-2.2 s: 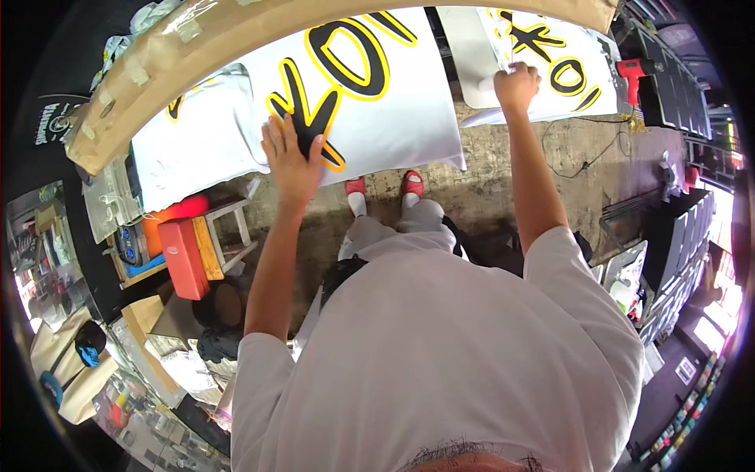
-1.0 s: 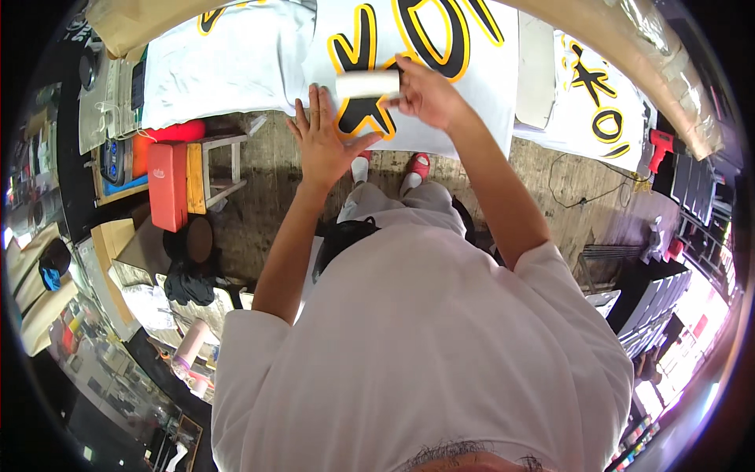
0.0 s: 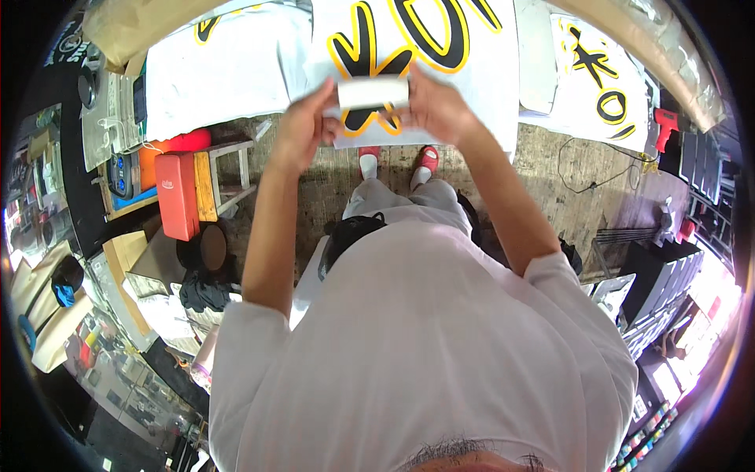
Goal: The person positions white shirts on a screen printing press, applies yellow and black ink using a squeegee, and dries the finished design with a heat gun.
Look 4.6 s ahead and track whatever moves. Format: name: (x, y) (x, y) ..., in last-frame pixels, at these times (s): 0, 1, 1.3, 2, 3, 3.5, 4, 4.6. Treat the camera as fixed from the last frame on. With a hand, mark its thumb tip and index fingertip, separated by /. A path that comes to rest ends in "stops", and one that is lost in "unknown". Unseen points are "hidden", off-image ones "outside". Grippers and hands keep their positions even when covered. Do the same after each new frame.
white lint roller roll: (373, 93) (393, 47) (394, 20) (384, 59) (559, 76) stops
red heat press top plate with handle: (613, 26) (613, 26) (613, 26) (613, 26) (613, 26) hidden hidden (439, 35)
left hand: (329, 78)/(347, 94) (345, 28)/(362, 47) outside/(368, 12) (352, 42)/(365, 55) (446, 91)/(431, 50) (423, 133)/(411, 93) (186, 116)/(189, 91) (477, 120)/(479, 63)
right hand: (409, 62)/(383, 84) (429, 22)/(408, 31) outside/(414, 10) (421, 38)/(403, 49) (666, 80)/(659, 69) unknown

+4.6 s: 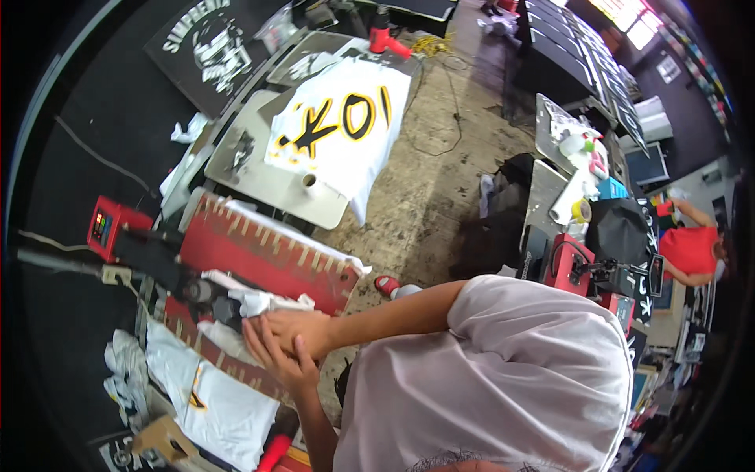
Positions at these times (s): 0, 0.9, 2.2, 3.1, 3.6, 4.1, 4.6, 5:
red heat press top plate with handle: (260, 283) (238, 284) (246, 283) (256, 274) stops
left hand: (299, 331)/(264, 313) (242, 298)/(219, 281) (243, 296)/(224, 284) (252, 293)/(228, 277) (240, 299)/(225, 286) stops
right hand: (285, 354)/(270, 337) (277, 335)/(267, 325) (275, 331)/(267, 321) (285, 328)/(274, 323) (281, 331)/(260, 317) (282, 331)/(262, 309) (279, 324)/(272, 314) (280, 320)/(275, 313)

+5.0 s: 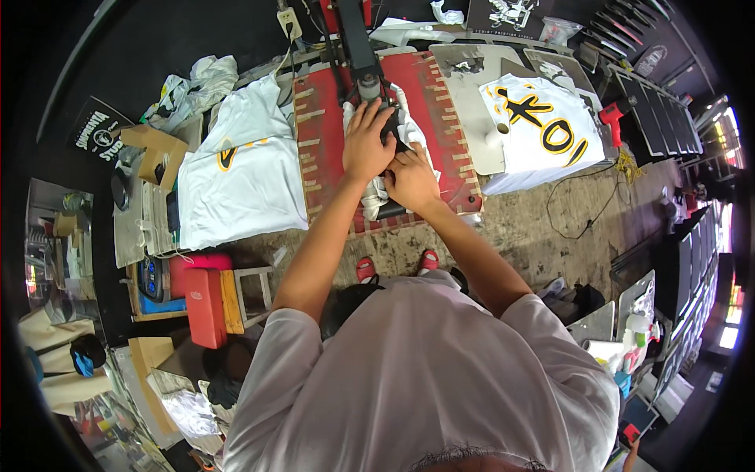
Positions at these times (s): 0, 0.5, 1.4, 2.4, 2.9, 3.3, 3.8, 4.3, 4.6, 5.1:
red heat press top plate with handle: (385, 142) (385, 142) (379, 144) (370, 144) (374, 143) (413, 142) (421, 150) (422, 151) (424, 146) (418, 140)
right hand: (389, 172)/(391, 164) (389, 172)/(391, 166) (387, 174)/(389, 171) (392, 171)/(395, 168) (456, 90)/(407, 90) (408, 121)/(378, 125) (431, 128)/(377, 130) (430, 117)/(368, 118) (424, 130)/(376, 131) (430, 122)/(374, 124)

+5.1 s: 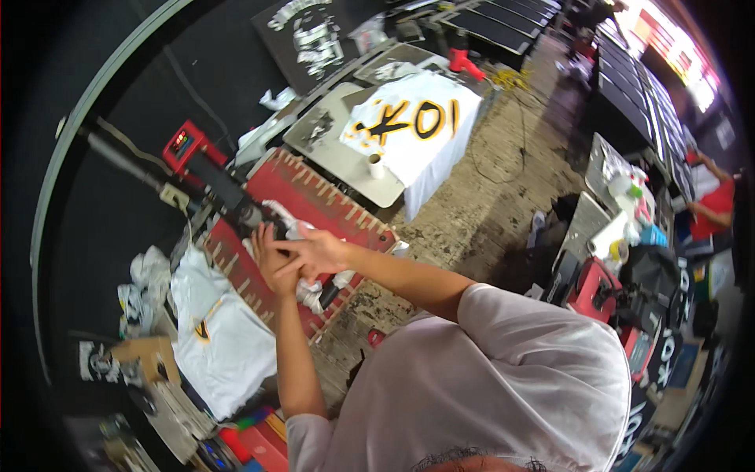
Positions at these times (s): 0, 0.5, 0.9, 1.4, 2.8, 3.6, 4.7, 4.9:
red heat press top plate with handle: (295, 238) (282, 247) (291, 251) (295, 247) (165, 300) stops
white shirt with black and yellow KOI print: (400, 249) (400, 249) (400, 249) (400, 249) (400, 249) (334, 280) (314, 265) (311, 264)
left hand: (292, 242)/(270, 224) (284, 232)/(261, 223) (265, 222)/(255, 227) (266, 217)/(266, 220) (327, 333)/(328, 329) (310, 331)/(313, 331) (304, 332)/(305, 329) (304, 333)/(304, 330)
right hand: (297, 216)/(267, 245) (300, 218)/(267, 249) (302, 292)/(308, 281) (299, 301)/(324, 285) (367, 318)/(349, 304) (368, 271)/(361, 266) (369, 263)/(361, 260) (367, 262)/(359, 258)

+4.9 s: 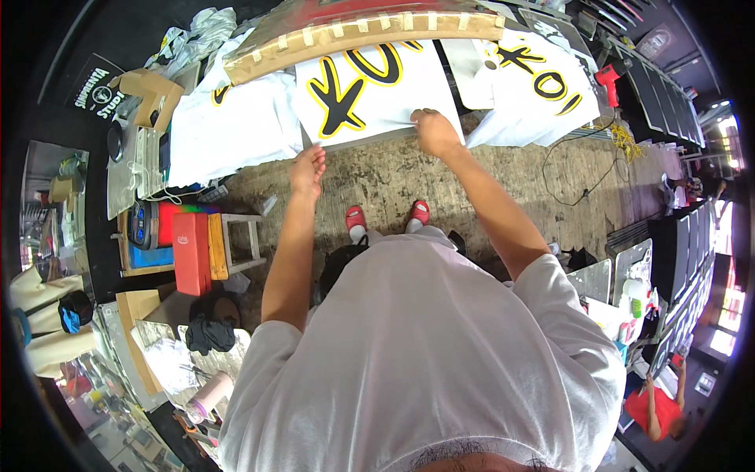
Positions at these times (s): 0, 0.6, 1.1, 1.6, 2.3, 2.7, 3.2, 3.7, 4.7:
white shirt with black and yellow KOI print: (375, 90) (371, 80) (372, 76) (372, 76) (369, 76) (368, 80) (368, 77) (376, 106) (374, 123)
left hand: (316, 143)/(317, 142) (361, 137)/(343, 117) (372, 153)/(359, 116) unknown
right hand: (423, 127)/(418, 119) (424, 134)/(423, 114) (433, 135)/(427, 112) (428, 132)/(430, 115) (425, 138)/(428, 119) (428, 132)/(427, 123) (436, 125)/(430, 119) (436, 180)/(428, 174) (465, 300)/(429, 304)

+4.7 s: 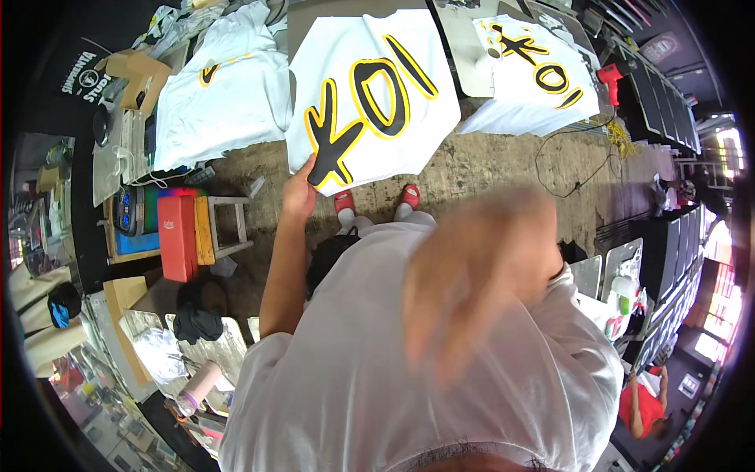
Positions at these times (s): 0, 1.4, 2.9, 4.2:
white shirt with black and yellow KOI print: (372, 106) (391, 126) (428, 212) (377, 323)
left hand: (312, 154)/(317, 149) (328, 159)/(331, 160) (419, 141)/(423, 144) (493, 290)/(491, 294)
right hand: (475, 313)/(438, 318) (418, 79)/(419, 77) (431, 325)/(438, 313) (250, 340)/(260, 340)

